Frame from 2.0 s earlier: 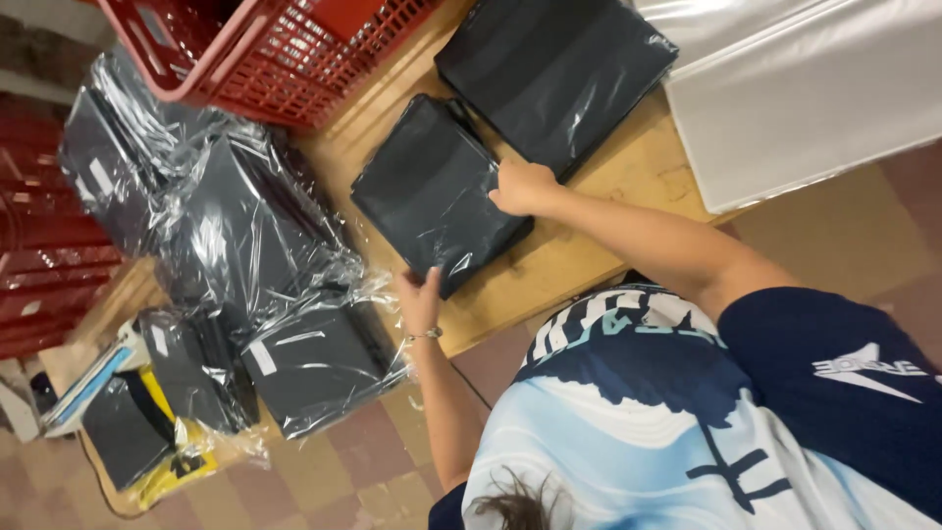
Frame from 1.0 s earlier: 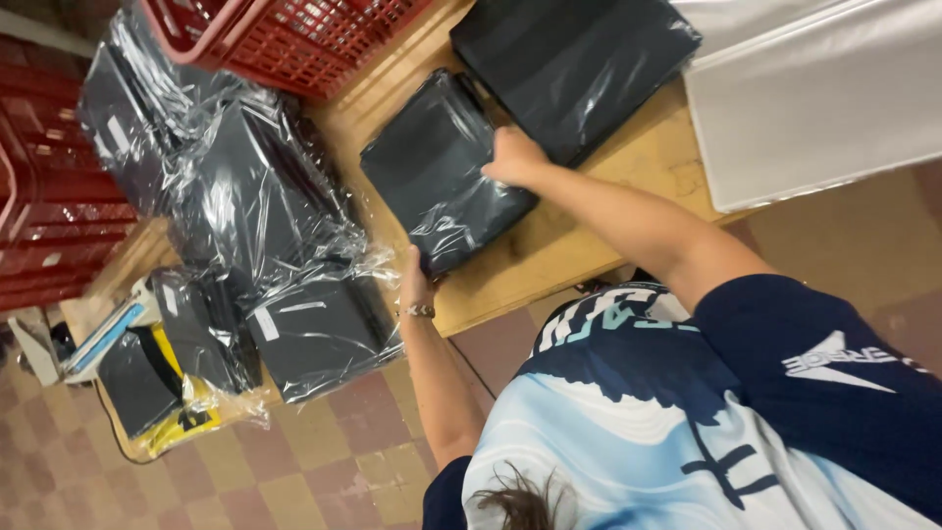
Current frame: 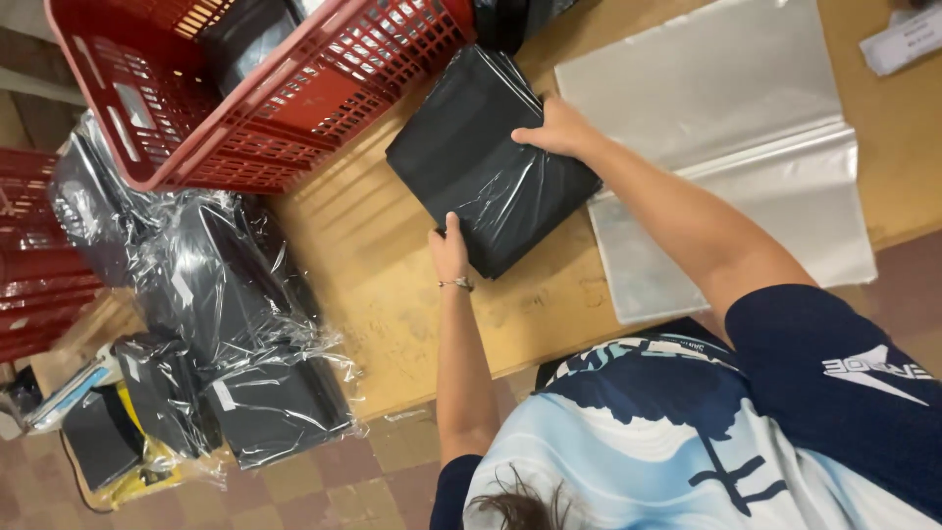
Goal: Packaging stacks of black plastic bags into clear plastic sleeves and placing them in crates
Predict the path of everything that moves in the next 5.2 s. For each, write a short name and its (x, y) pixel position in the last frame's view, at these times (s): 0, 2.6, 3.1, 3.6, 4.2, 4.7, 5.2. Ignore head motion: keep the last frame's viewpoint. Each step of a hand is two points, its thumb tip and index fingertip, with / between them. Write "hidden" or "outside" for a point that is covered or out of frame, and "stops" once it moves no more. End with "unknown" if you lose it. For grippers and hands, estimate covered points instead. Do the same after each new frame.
stack of black plastic bags: (492, 159) (436, 293) stops
clear plastic sleeve: hidden (631, 104) (629, 134) (374, 271) (399, 251) (397, 266) (393, 266)
left hand: (449, 212)/(449, 221) (636, 197)/(631, 183) (648, 220)/(619, 187) (256, 291)/(259, 297) (445, 342)/(435, 328) (442, 321)/(433, 325) (405, 354)/(403, 350)

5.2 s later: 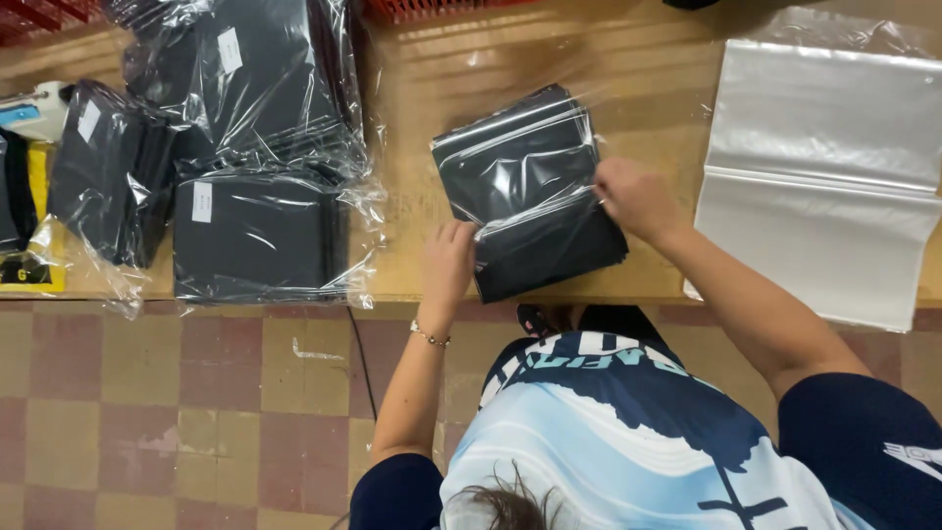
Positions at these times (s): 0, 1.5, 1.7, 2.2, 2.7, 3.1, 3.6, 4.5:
stack of black plastic bags: (527, 194) (527, 194) (527, 194) (539, 202) (541, 194) (543, 189) (548, 190) (565, 177)
clear plastic sleeve: (512, 144) (487, 69) (484, 82) (487, 99) (484, 90) (490, 88) (480, 83) (513, 78)
left hand: (472, 240)/(476, 233) (429, 162)/(430, 157) (429, 173)/(427, 172) (448, 173)/(456, 177) (456, 175)/(460, 160) (462, 175)/(469, 159) (456, 171)/(463, 156) (474, 137)/(460, 152)
right hand: (595, 189)/(603, 187) (574, 111)/(569, 106) (565, 111)/(560, 101) (555, 124)/(558, 128) (555, 138)/(553, 145) (567, 122)/(563, 112) (568, 143)/(571, 149) (584, 124)/(610, 129)

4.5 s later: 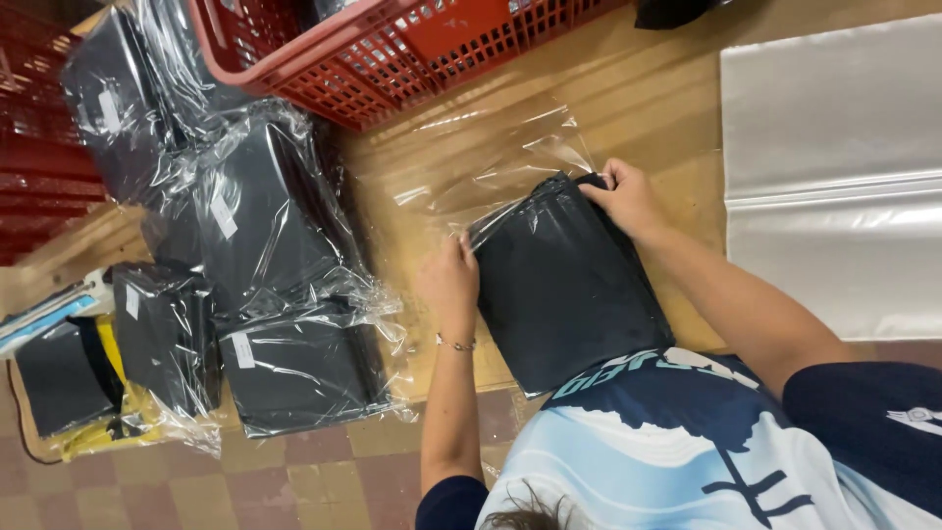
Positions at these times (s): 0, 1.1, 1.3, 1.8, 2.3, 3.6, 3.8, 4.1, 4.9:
stack of black plastic bags: (567, 286) (559, 287) (566, 289) (564, 291) (557, 292) (495, 281) (449, 221) (507, 226) (534, 235)
clear plastic sleeve: (493, 169) (498, 187) (513, 197) (514, 195) (521, 214) (472, 273) (440, 246) (528, 248) (535, 254)
left hand: (468, 239)/(459, 257) (460, 283)/(460, 282) (478, 309)/(478, 311) (473, 289)/(469, 286) (486, 329)/(480, 311) (251, 338)/(275, 380) (254, 378)/(302, 398) (468, 347)/(464, 365) (582, 369)/(572, 388)
right hand: (579, 191)/(608, 192) (601, 204)/(622, 210) (613, 212)/(627, 213) (596, 221)/(582, 217) (619, 256)/(597, 247) (635, 46)/(653, 64) (646, 29)/(660, 58) (653, 167)/(639, 176) outside

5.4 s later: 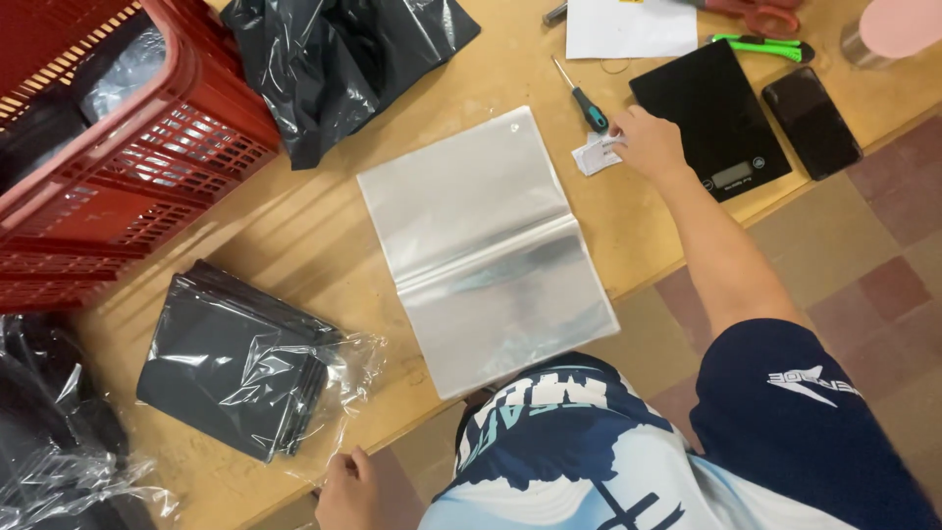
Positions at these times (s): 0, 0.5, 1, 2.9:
stack of black plastic bags: (238, 361) (238, 361) (238, 361) (256, 394)
small white paper label: (601, 150) (613, 145) (602, 135) (197, 363)
left hand: (355, 451)/(357, 467) (350, 432)/(320, 436) (350, 430)/(331, 433) (284, 469)/(279, 474)
right hand: (616, 146)/(616, 134) (626, 129)/(625, 124) (597, 128)/(595, 119) (333, 315)/(352, 282)

